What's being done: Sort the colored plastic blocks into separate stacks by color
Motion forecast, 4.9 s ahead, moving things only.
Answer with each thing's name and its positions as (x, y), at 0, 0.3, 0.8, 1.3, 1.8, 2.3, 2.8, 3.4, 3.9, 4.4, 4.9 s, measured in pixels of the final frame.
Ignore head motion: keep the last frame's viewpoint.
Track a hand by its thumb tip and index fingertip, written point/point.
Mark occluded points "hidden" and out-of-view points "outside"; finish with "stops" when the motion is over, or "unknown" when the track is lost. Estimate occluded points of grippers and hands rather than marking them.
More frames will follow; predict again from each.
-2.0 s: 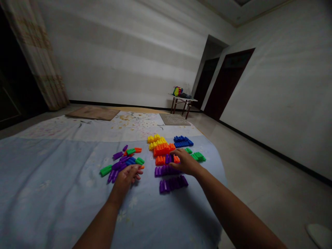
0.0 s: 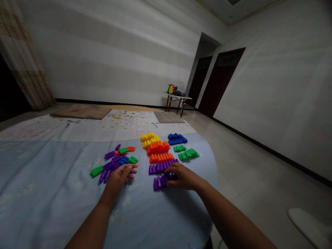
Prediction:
left hand: (132, 165)/(136, 166) (132, 166)/(136, 166) (133, 165)/(136, 166) (133, 165)/(136, 166) (133, 165)/(136, 166) (133, 165)/(136, 166) (134, 165)/(136, 166) (154, 192)/(152, 186) (154, 190)/(152, 186) (155, 189)/(153, 185) (139, 169)/(139, 170)
right hand: (168, 185)/(164, 174) (169, 184)/(165, 173) (178, 182)/(172, 170) (180, 183)/(172, 172) (172, 184)/(166, 169) (177, 183)/(171, 169) (177, 182)/(172, 170) (179, 180)/(178, 172) (178, 177)/(177, 174) (178, 175)/(176, 174) (185, 169)/(183, 174)

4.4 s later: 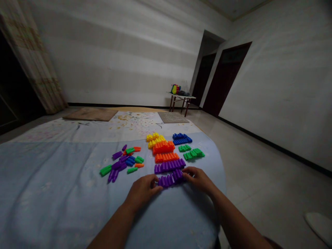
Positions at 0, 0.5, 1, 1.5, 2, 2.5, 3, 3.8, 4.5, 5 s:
pair of purple blocks: (116, 166) (116, 166) (118, 166) (119, 166) (138, 175) (139, 179) (149, 176) (166, 156) (160, 165) hidden
left hand: (161, 188)/(159, 184) (145, 168)/(145, 169) (115, 170)/(115, 163) (122, 167)/(116, 165) (140, 180)/(136, 171) (135, 184)/(137, 175) (146, 184)/(144, 175) (164, 160)/(161, 154) (160, 172)/(158, 160) (160, 186)/(157, 176)
right hand: (184, 174)/(182, 174) (190, 168)/(189, 174) (189, 169)/(188, 175) (187, 153)/(184, 157) (187, 157)/(184, 161) stops

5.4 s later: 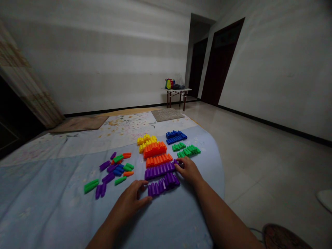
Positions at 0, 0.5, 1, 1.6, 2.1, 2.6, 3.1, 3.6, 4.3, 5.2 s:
left hand: (150, 197)/(149, 185) (150, 199)/(149, 187) (149, 199)/(149, 188) (150, 200)/(149, 189) (151, 199)/(151, 187) (156, 192)/(153, 181) (160, 193)/(157, 181) (160, 193)/(156, 181) (118, 178)/(118, 176) (104, 183)/(105, 180)
right hand: (176, 165)/(175, 161) (178, 163)/(174, 161) (179, 161)/(177, 159) (177, 163)/(175, 161) (180, 159)/(177, 159) (180, 159)/(177, 158) (180, 160)/(177, 159) (180, 160)/(177, 159) (181, 161)/(178, 160) (171, 182)/(166, 178)

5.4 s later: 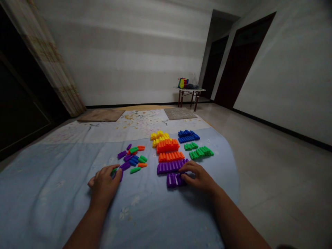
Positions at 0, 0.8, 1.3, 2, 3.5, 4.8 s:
few joined purple blocks: (125, 166) (125, 166) (140, 178) (155, 167) hidden hidden
left hand: (120, 169)/(120, 166) (126, 168)/(127, 162) (138, 181)/(146, 172) (155, 172)/(153, 160) (134, 170)/(134, 165) (133, 168)/(131, 166)
right hand: (184, 176)/(180, 172) (192, 160)/(190, 161) (193, 159)/(190, 161) (194, 157)/(191, 160) stops

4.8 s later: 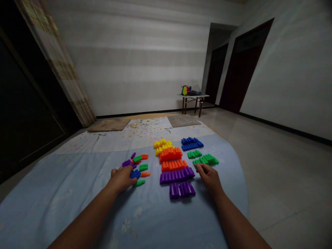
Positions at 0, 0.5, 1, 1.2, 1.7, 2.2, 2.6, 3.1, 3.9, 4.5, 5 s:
small bunch of blue blocks: (135, 174) (135, 176) (142, 159) (172, 145) (189, 139) (187, 139) (185, 141) stops
left hand: (136, 177)/(135, 175) (133, 180)/(138, 170) (145, 162)/(145, 157) (173, 147)/(173, 142) (192, 145)/(191, 140) (191, 138)/(190, 136) (147, 148)/(147, 149) (124, 170)/(125, 169) (125, 167)/(123, 167) (117, 169)/(120, 169) (118, 168)/(122, 170)
right hand: (198, 166)/(195, 167) (198, 164)/(195, 166) (198, 163)/(194, 166) (197, 162)/(193, 165) (198, 162)/(193, 164) (197, 163)/(193, 165) (195, 165)/(191, 166) (194, 167)/(191, 168) (194, 165)/(191, 168) (196, 157)/(193, 157) (184, 150)/(185, 148)

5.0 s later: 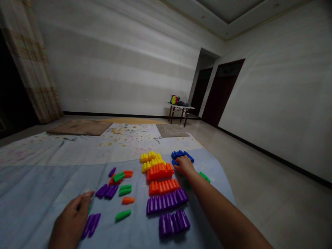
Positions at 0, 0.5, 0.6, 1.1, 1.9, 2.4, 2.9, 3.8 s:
right hand: (175, 166)/(176, 163) (176, 163)/(177, 164) (176, 163)/(177, 164) (188, 155)/(188, 156) (198, 156)/(196, 156) (190, 157)/(191, 157) (194, 155)/(191, 154) (191, 189)/(186, 185)

